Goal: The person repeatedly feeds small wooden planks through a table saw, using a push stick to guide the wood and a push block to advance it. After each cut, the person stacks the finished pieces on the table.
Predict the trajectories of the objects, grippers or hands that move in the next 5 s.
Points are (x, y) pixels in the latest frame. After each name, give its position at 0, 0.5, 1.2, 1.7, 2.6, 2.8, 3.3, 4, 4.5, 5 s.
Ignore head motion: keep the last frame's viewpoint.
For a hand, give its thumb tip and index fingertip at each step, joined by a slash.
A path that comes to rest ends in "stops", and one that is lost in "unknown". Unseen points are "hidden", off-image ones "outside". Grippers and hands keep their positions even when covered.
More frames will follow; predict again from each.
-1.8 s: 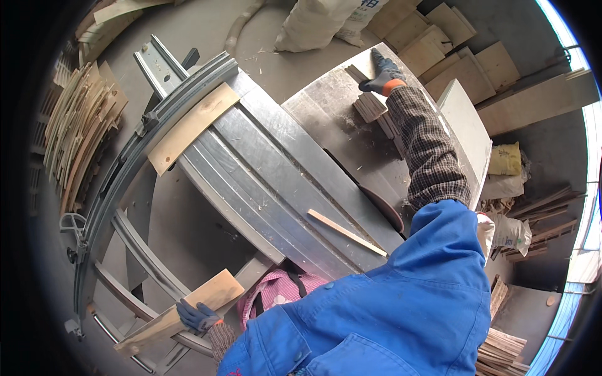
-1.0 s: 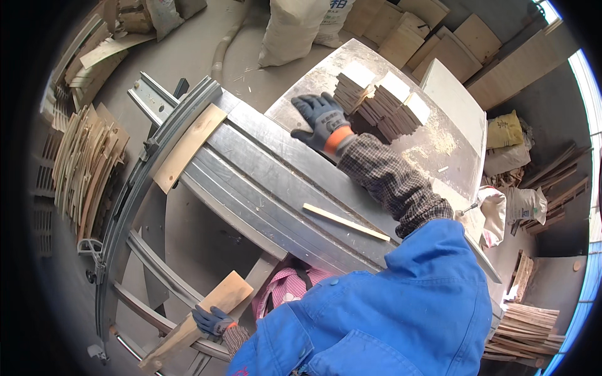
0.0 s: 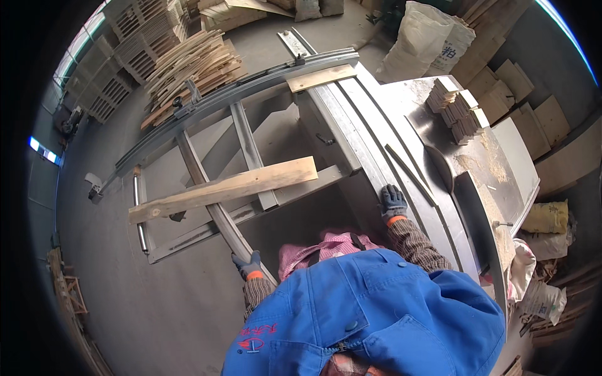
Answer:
thin wooden push stick: (411, 175) (411, 175) (411, 175) (411, 175) (435, 225) (437, 243) (451, 254) (459, 255) (471, 236) (445, 175)
short pale wooden plank: (322, 77) (322, 77) (322, 77) (322, 77) (322, 77) (322, 77) (322, 77) (351, 144) (375, 132) (378, 134)
metal sliding saw table with fence: (369, 141) (373, 148) (378, 145) (376, 150) (399, 187) (400, 199) (418, 203) stops
left hand: (257, 252)/(231, 254) (257, 260)/(232, 261) (256, 249)/(230, 251) (259, 260)/(233, 261) (277, 323)/(253, 327) (280, 331)/(257, 336) (339, 182)/(325, 161) (362, 164)/(360, 150) (393, 151)/(386, 139) (394, 148)/(393, 136)
right hand: (378, 206)/(384, 186) (383, 218)/(388, 200) (387, 217)/(393, 200) (392, 227)/(398, 212) (452, 256)/(461, 245) (456, 270)/(462, 263) (464, 281)/(467, 275) (465, 284)/(465, 280) (468, 266)/(468, 264) (464, 202)/(463, 194)

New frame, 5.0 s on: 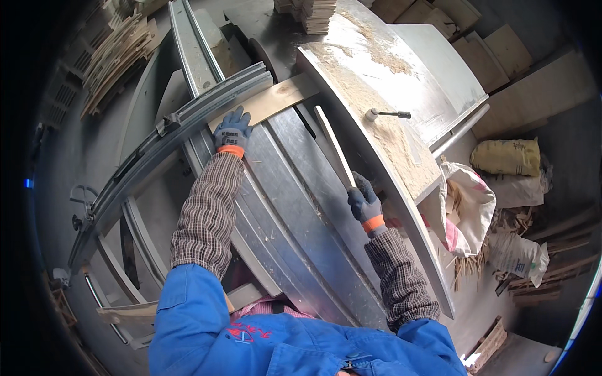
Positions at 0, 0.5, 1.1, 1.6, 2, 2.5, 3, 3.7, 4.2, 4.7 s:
thin wooden push stick: (335, 147) (334, 136) (336, 142) (347, 157) (343, 157) (350, 152) (351, 147) (347, 153) (331, 143) (329, 139)
short pale wooden plank: (267, 102) (271, 105) (270, 107) (266, 110) (266, 109) (268, 159) (270, 150) (270, 119) (268, 113) (265, 111)
left hand: (249, 128)/(246, 114) (255, 130)/(252, 116) (255, 136)/(250, 120) (254, 147)/(234, 119) (251, 144)/(231, 116) (260, 187)/(235, 172) (264, 160)/(288, 152) (279, 137)/(269, 110) (277, 121)/(277, 106) (277, 118)/(274, 104)
right hand: (350, 189)/(353, 175) (345, 175)/(350, 162) (347, 182)/(352, 169) (356, 197)/(360, 185) (352, 197)/(357, 184) (355, 192)/(360, 181) (356, 186)/(364, 173) (353, 198)/(360, 184) (343, 183)/(350, 169) (338, 179)/(344, 166)

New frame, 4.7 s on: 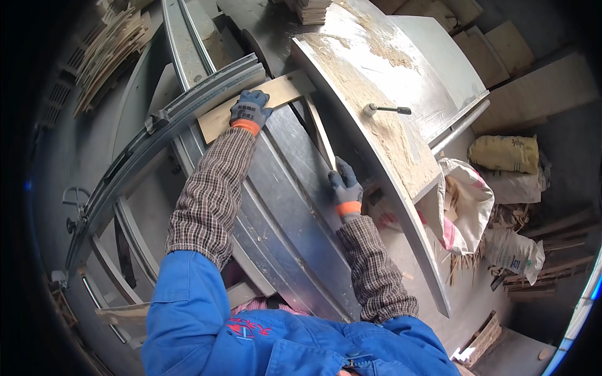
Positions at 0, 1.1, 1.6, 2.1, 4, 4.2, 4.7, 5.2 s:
thin wooden push stick: (321, 133) (323, 125) (320, 126) (315, 119) (325, 149) (321, 143) (320, 131) (314, 120)
short pale wooden plank: (256, 104) (254, 99) (257, 99) (254, 92) (248, 108) (271, 100) (271, 95) (265, 88)
metal sliding saw table with fence: (280, 180) (277, 180) (279, 179) (272, 172) (280, 185) (283, 182) (277, 179) (269, 169)
left hand: (268, 111)/(264, 97) (251, 114)/(248, 110) (254, 114)/(244, 87) (250, 109)/(240, 84) (234, 135)/(230, 123) (252, 126)/(251, 115) (253, 118)/(251, 109) (252, 110)/(248, 101)
right hand: (330, 174)/(337, 161) (333, 163)/(340, 148) (333, 165)/(339, 150) (325, 159)/(331, 145) (339, 192)/(345, 178) (334, 187)/(340, 172) (331, 172)/(338, 158) (324, 160)/(331, 147)

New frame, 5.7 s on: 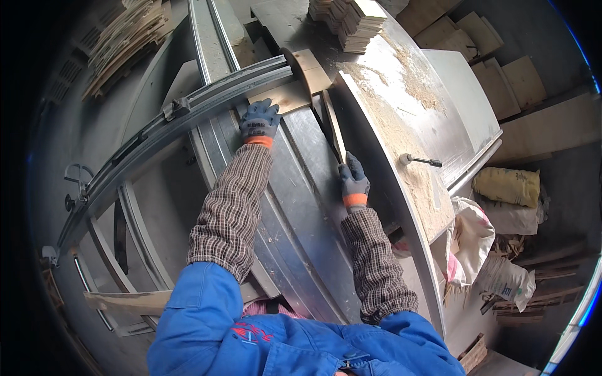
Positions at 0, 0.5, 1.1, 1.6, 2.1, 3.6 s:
thin wooden push stick: (334, 127) (346, 159) (353, 187) (345, 175) (342, 161) (329, 152)
short pale wooden plank: (279, 100) (274, 100) (278, 116) (289, 119) (310, 108) (285, 90)
metal sliding saw table with fence: (290, 182) (287, 183) (296, 202) (300, 206) (300, 206) (281, 177)
small wooden block: (306, 61) (296, 49) stops
small wooden block: (317, 80) (308, 68) stops
left hand: (276, 116)/(273, 108) (263, 125)/(267, 120) (262, 144)/(253, 129) (271, 141)/(263, 130) (293, 129)/(286, 119) (269, 110)/(267, 100)
right hand: (342, 168)/(349, 156) (352, 205)/(359, 192) (361, 232)/(368, 219) (356, 221)/(361, 206) (353, 203)/(359, 189) (342, 200)/(348, 186)

